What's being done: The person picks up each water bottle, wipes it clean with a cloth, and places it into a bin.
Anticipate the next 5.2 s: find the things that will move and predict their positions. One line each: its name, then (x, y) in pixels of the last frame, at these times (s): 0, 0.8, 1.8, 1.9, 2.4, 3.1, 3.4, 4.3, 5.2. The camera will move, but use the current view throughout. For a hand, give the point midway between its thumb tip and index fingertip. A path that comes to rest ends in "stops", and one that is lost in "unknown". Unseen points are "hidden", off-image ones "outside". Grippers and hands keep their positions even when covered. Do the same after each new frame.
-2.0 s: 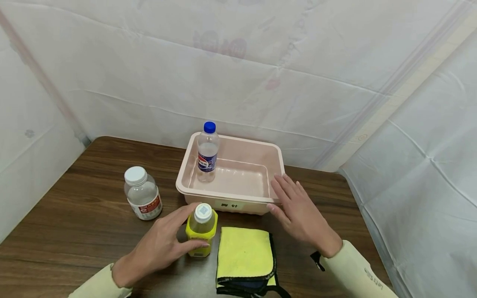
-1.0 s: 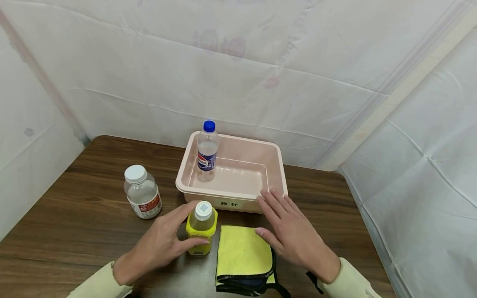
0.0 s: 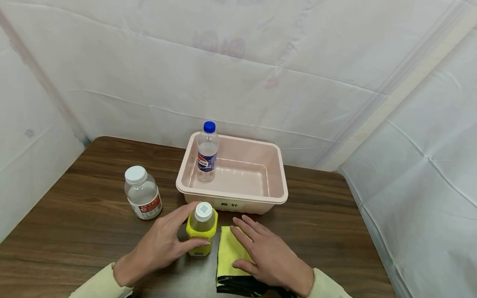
yellow cloth with black trim: (244, 259) (244, 259) (245, 259) (246, 259) (239, 253) (224, 238) (216, 232) stops
left hand: (201, 224) (201, 223) (201, 224) (201, 224) (201, 223) (197, 220) stops
right hand: (225, 247) (223, 256) (226, 258) (226, 257) (233, 240) (224, 220) (214, 215) (212, 217) (217, 218)

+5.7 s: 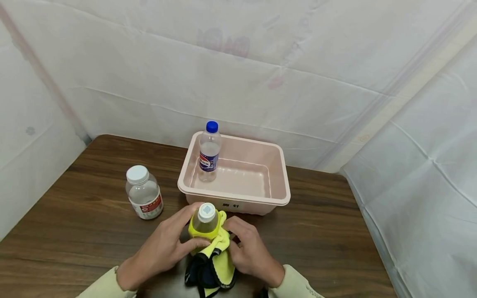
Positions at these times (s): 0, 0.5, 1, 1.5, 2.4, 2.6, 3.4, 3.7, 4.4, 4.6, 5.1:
yellow cloth with black trim: (213, 257) (214, 253) (215, 268) (220, 259) (223, 251) (225, 248) (225, 241) (230, 232) (225, 248) (224, 248) (226, 243)
right hand: (216, 237) (218, 234) (217, 249) (222, 240) (227, 237) (231, 234) (229, 228) (226, 220) (224, 233) (225, 232) (226, 226)

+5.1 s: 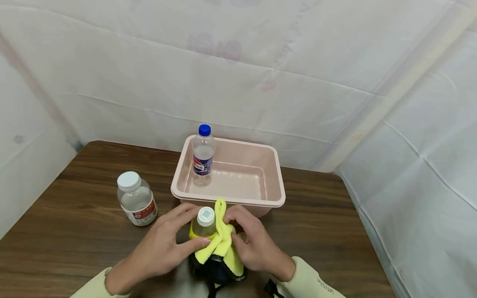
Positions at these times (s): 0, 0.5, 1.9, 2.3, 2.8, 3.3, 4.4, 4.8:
yellow cloth with black trim: (221, 248) (218, 270) (216, 267) (220, 265) (223, 243) (212, 232) (213, 242) (212, 246)
left hand: (204, 225) (204, 226) (200, 217) (202, 218) (201, 217) (196, 215) (202, 217) (202, 217)
right hand: (220, 230) (218, 247) (216, 250) (223, 247) (230, 227) (208, 214) (214, 219) (211, 224)

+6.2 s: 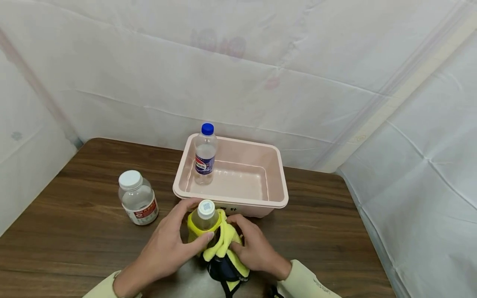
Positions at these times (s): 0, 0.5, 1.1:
yellow cloth with black trim: (224, 252) (227, 243) (223, 236)
right hand: (219, 234) (224, 227) (213, 218)

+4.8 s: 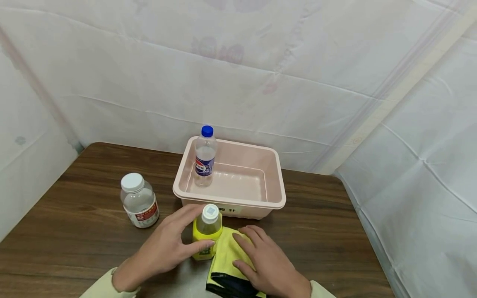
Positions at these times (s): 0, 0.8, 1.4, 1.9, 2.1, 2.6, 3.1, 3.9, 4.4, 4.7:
right hand: (227, 249) (248, 222) (263, 199) (276, 180) (278, 176) (275, 182) stops

